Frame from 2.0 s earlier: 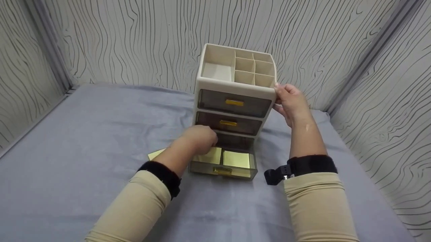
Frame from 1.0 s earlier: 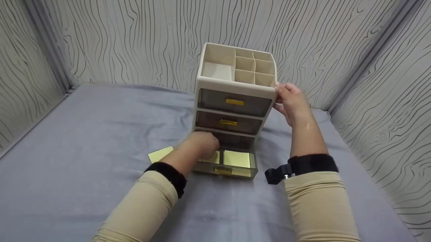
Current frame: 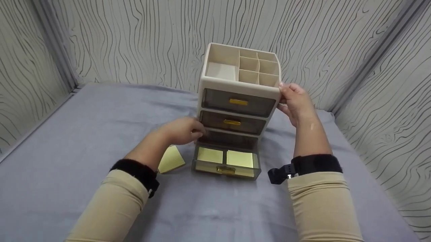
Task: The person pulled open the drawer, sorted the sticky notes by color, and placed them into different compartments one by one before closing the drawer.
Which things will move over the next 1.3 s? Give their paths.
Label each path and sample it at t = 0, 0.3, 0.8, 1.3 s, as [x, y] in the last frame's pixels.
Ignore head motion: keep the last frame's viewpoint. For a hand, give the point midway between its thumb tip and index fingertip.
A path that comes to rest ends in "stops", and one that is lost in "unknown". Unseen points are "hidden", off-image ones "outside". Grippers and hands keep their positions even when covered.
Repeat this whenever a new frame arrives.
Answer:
left hand: [208, 141] [194, 146] [182, 162] unknown

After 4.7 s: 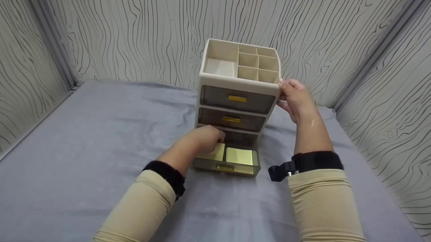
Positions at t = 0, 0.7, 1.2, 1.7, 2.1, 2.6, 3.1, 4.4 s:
left hand: [220, 149] [222, 152] [218, 155] [229, 154] [237, 169] [230, 173] [231, 167] unknown

